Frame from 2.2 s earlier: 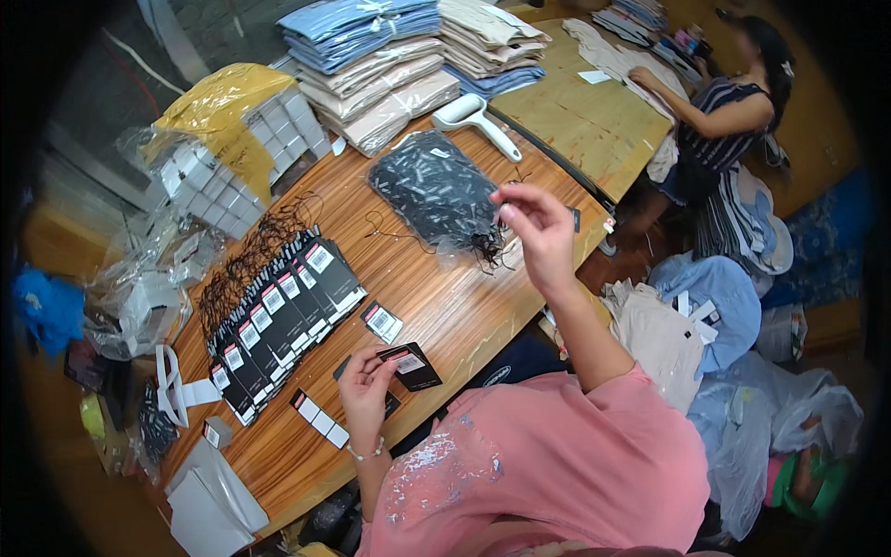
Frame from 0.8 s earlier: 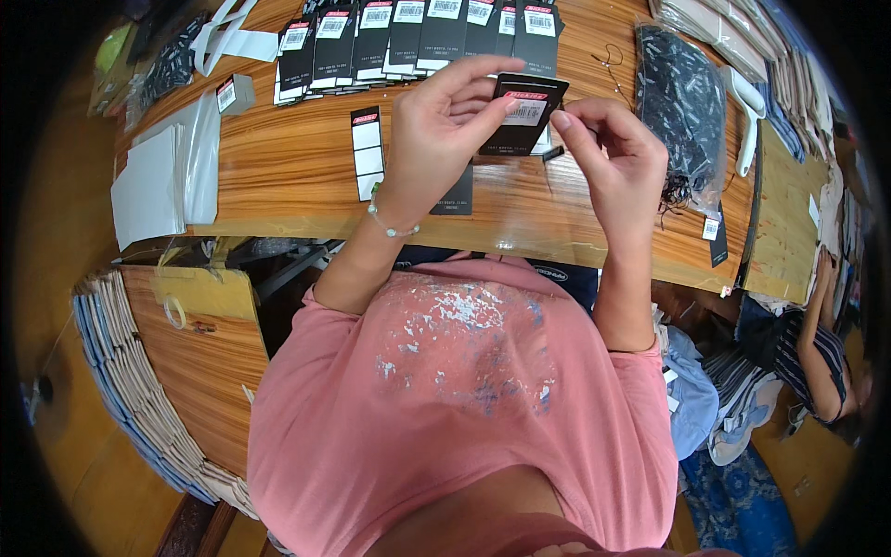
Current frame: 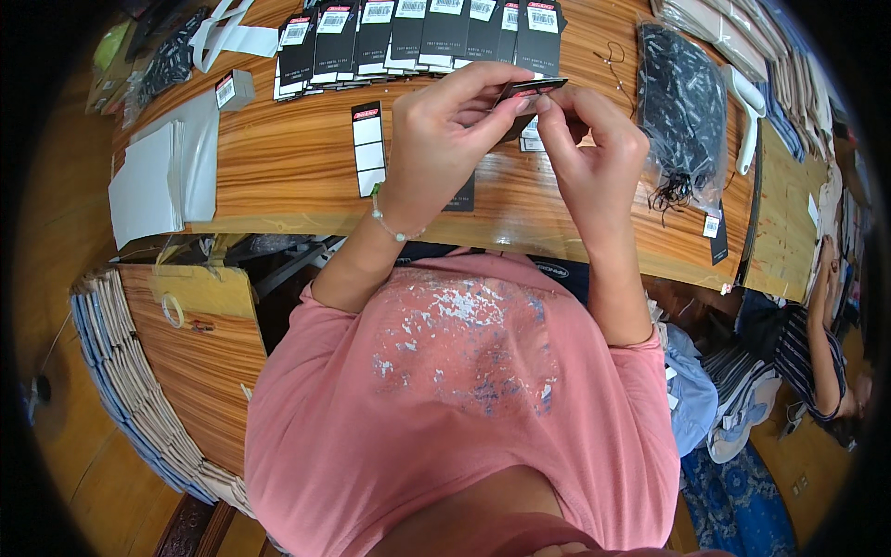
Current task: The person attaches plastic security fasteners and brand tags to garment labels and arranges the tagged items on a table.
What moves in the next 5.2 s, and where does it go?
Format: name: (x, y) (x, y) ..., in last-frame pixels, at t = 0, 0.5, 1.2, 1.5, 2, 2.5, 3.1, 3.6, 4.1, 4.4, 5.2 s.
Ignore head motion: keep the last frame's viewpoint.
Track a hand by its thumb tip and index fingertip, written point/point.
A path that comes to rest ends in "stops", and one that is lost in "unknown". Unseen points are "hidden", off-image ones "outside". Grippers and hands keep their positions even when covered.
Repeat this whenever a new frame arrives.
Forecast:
black hang tag with barcode label: (526, 100) (525, 106) (528, 112) (512, 116) (534, 147) (497, 158) (487, 137) (444, 171) (475, 169) (461, 168) (479, 158)
black string seal fastener: (535, 148) (521, 148) (528, 148) (519, 141) (540, 135) (494, 146) (476, 125) (468, 143) (492, 141) (493, 134) (505, 114)
narrow white-paneled tag: (368, 148) (368, 148) (368, 148) (368, 148) (368, 148) (368, 148) (368, 148) (449, 125) (474, 136) (483, 114) (492, 119)
left hand: (521, 100)/(525, 76) (518, 112)/(526, 90) (522, 128)/(530, 99) (508, 117)/(519, 97) (498, 139)/(512, 132) (468, 140)/(466, 94) (363, 131)/(346, 99) (432, 116)/(417, 84) (470, 121)/(468, 86) (474, 124)/(479, 90) (478, 124)/(487, 102)
right hand: (545, 105)/(550, 108) (542, 103)/(532, 114) (535, 113)/(536, 98) (545, 110)/(532, 106) (589, 77)/(573, 78) (609, 70)/(608, 50) (561, 118)/(561, 82) (473, 116)/(492, 104) (503, 105)/(527, 105) (510, 101)/(541, 95) (501, 107)/(541, 86)

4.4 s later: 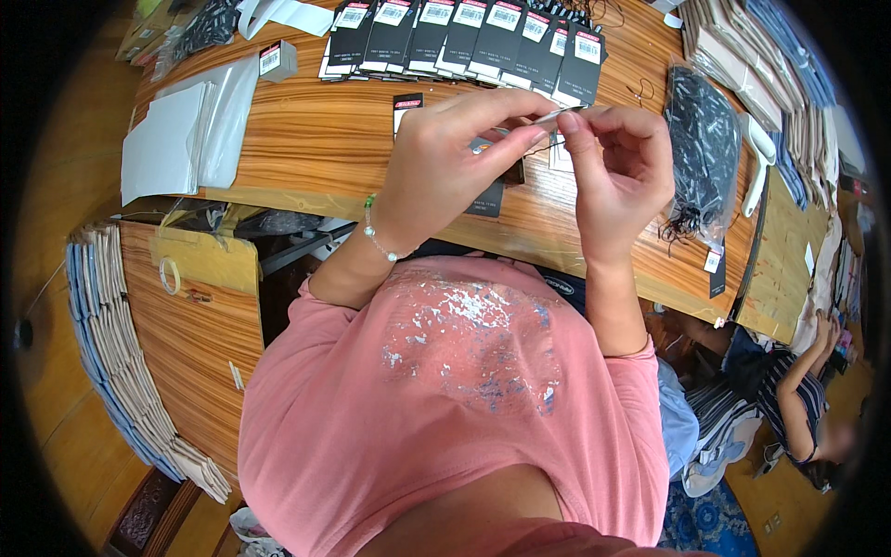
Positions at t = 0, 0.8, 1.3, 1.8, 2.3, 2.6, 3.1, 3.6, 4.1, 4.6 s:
black hang tag with barcode label: (512, 170) (529, 164) (527, 173) (503, 171) (524, 163) (520, 164) (513, 167) (507, 170) (533, 169) (545, 174)
black string seal fastener: (546, 145) (559, 129) (566, 120) (560, 115) (555, 130) (560, 116) (568, 113) (520, 162) (551, 166) (600, 96)
narrow white-paneled tag: (536, 125) (545, 131) (536, 145) (535, 135) (535, 139) (511, 124) (508, 136) (497, 131) (539, 133) (534, 136)
left hand: (530, 132)/(541, 103) (536, 133)/(547, 115) (537, 140)/(546, 115) (527, 135)/(542, 116) (502, 134)/(521, 127) (489, 119)/(501, 112) (532, 165)/(544, 120) (526, 144)/(530, 117) (532, 129)/(547, 128) (542, 191)/(531, 109)
right hand: (566, 118)/(594, 118) (557, 122)/(594, 110) (552, 129)/(565, 118) (555, 123)/(558, 118) (600, 103)/(586, 104) (639, 97)/(617, 90) (631, 97)/(611, 91) (615, 98)/(597, 94) (647, 115)/(620, 101) (680, 114)/(655, 93)

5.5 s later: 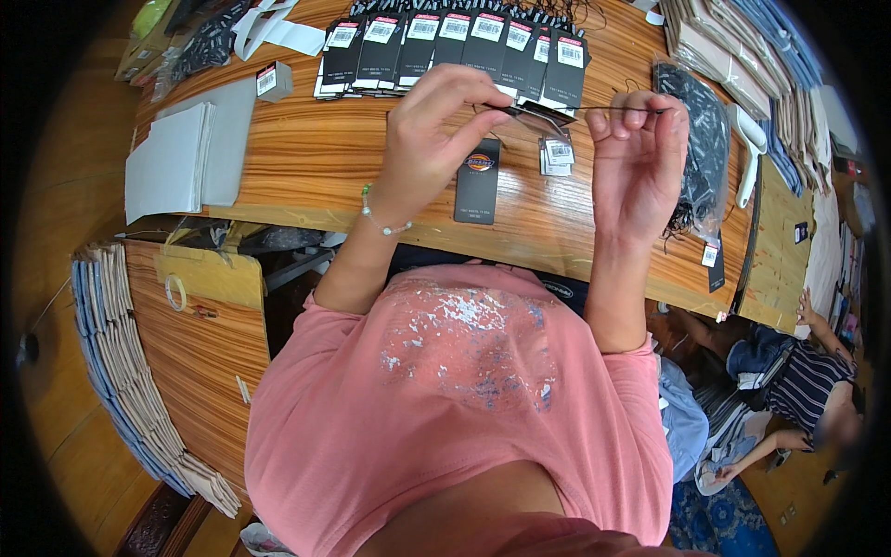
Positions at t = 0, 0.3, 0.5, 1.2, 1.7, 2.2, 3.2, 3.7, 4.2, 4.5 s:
black hang tag with barcode label: (537, 124) (512, 136) (504, 115) (529, 127) (491, 169) (510, 195) (494, 176) (512, 184) (431, 153) (364, 71)
black string seal fastener: (512, 110) (501, 98) (492, 103) (474, 105) (500, 130) (506, 149) (516, 142) (566, 111) (513, 76) outside
narrow white-paneled tag: (546, 111) (537, 113) (515, 108) (535, 148) (487, 203) (488, 187) (487, 182) (521, 161) (384, 186) (344, 113)
left hand: (498, 116)/(501, 101) (479, 103)/(482, 88) (480, 111)/(488, 92) (469, 111)/(473, 82) (494, 136)/(500, 111) (495, 147)/(505, 135) (501, 149)/(511, 135) (517, 164)/(530, 113) (447, 140)/(460, 84) (371, 55)/(367, 26)
right hand: (683, 122)/(663, 107) (662, 112)/(650, 101) (601, 108)/(596, 88) (600, 123)/(616, 101) (533, 155)/(544, 117) (530, 162)/(543, 128) (523, 150)/(521, 140) (570, 121)/(552, 113) (525, 36)/(494, 58) outside

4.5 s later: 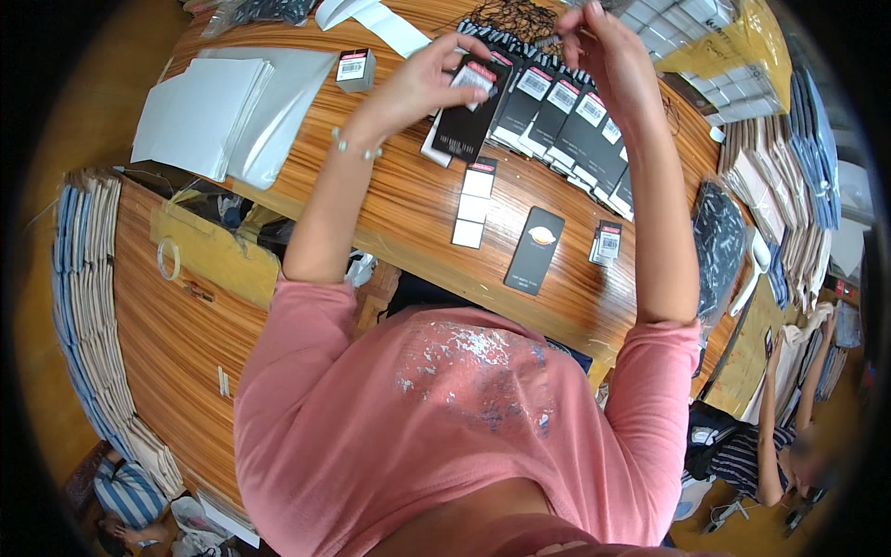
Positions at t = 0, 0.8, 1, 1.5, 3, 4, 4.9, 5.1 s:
black hang tag with barcode label: (471, 109) (475, 79) (475, 79) (475, 79) hidden hidden hidden hidden
black Dickies hang tag: (535, 251) (535, 251) (535, 251) (530, 248) (587, 304) (591, 311) (627, 281) (636, 276)
small barcode tag: (607, 244) (607, 244) (607, 244) (600, 243) (590, 282) (592, 298) (631, 272) (635, 269)
black string seal fastener: hidden hidden hidden hidden (707, 344) (738, 355) (650, 303) (633, 290)
left hand: (488, 97)/(491, 62) (509, 129)/(512, 88) (526, 228)/(534, 195) (528, 236)/(530, 203) (588, 276)/(601, 258) (591, 287)/(599, 274) (622, 263)/(636, 244) (628, 260)/(644, 241)
right hand: (586, 12)/(562, 25) outside (625, 116)/(613, 112) (606, 245)/(621, 233) (703, 359)/(705, 353) (771, 397)/(776, 379) (670, 306)/(671, 302) (642, 278)/(650, 276)

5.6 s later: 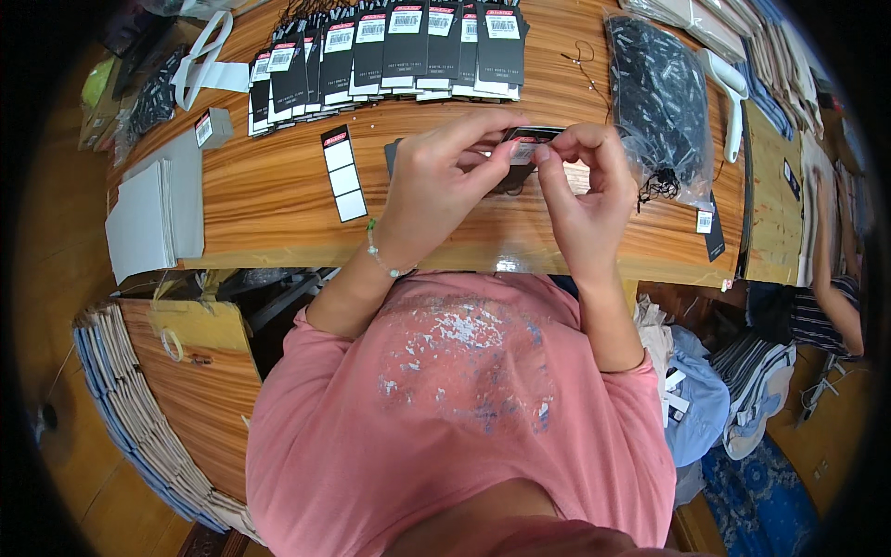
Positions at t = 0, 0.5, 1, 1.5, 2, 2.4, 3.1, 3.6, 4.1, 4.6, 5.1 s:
black Dickies hang tag: (522, 156) (534, 147) (535, 159) (519, 161) (513, 188) (556, 186) (543, 197) (539, 216) (544, 223) (542, 235) (575, 218)
small barcode tag: (528, 146) (536, 148) (537, 160) (530, 171) (523, 182) (531, 186) (550, 195) hidden hidden hidden hidden
black string seal fastener: (527, 170) (526, 169) (532, 178) (530, 170) (517, 191) (549, 189) (549, 199) (523, 231) (524, 240) (522, 242) hidden
narrow white-paneled tag: (343, 174) (343, 174) (343, 174) (343, 174) (343, 174) (343, 174) (346, 182) (513, 188) (503, 194) (549, 174) (523, 153)
left hand: (511, 147)/(520, 118) (514, 160)/(528, 135) (512, 166)/(526, 148) (495, 166)/(514, 152) (491, 178)/(505, 160) (343, 145)/(337, 125) (334, 158)/(328, 137) (520, 179)/(525, 147) (523, 194)/(538, 176) (511, 201)/(531, 186) (486, 168)/(512, 156)
right hand: (551, 148)/(560, 143) (545, 149)/(561, 143) (544, 165)/(554, 142) (538, 164)/(531, 150) (667, 135)/(651, 121) (667, 173)/(652, 154) (630, 169)/(641, 137) (561, 182)/(596, 167) (561, 183)/(594, 161) (554, 193)/(586, 165) (556, 185)/(556, 165)

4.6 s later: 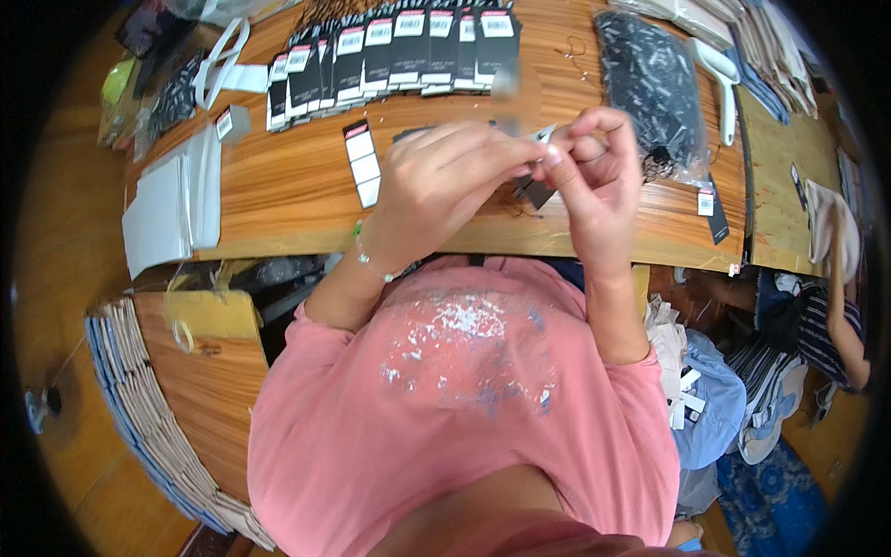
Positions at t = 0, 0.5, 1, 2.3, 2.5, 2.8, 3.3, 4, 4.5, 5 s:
black Dickies hang tag: (537, 192) (571, 184) (594, 179) (532, 195) (545, 186) (546, 169) (554, 117) (527, 145) (563, 146) (568, 152)
small barcode tag: hidden hidden hidden (552, 167) (557, 158) (553, 145) (559, 109) (536, 130) hidden hidden
black string seal fastener: (519, 199) hidden hidden (548, 150) (558, 143) (553, 132) (531, 106) (507, 83) (554, 108) (568, 114)
narrow white-paneled tag: (540, 138) (548, 134) (512, 130) (500, 227) (497, 222) (497, 211) (557, 120) (538, 166) (580, 148) (576, 160)
left hand: (507, 164)/(524, 147) (485, 140)/(506, 126) (480, 152)/(501, 150) (557, 190)/(571, 130) (572, 192)/(584, 124) (566, 162)/(564, 102) (535, 120)/(533, 90) (518, 101)/(506, 69) (561, 122)/(557, 96) (566, 124)/(574, 105)
right hand: (545, 152)/(572, 126) (546, 145)/(544, 127) (516, 142)/(509, 142) (667, 82)/(656, 78) (700, 82)/(686, 70) (710, 86)/(696, 75) (691, 101)/(681, 89) (567, 115)/(571, 97) (583, 135)/(596, 109) (590, 132)/(606, 114)

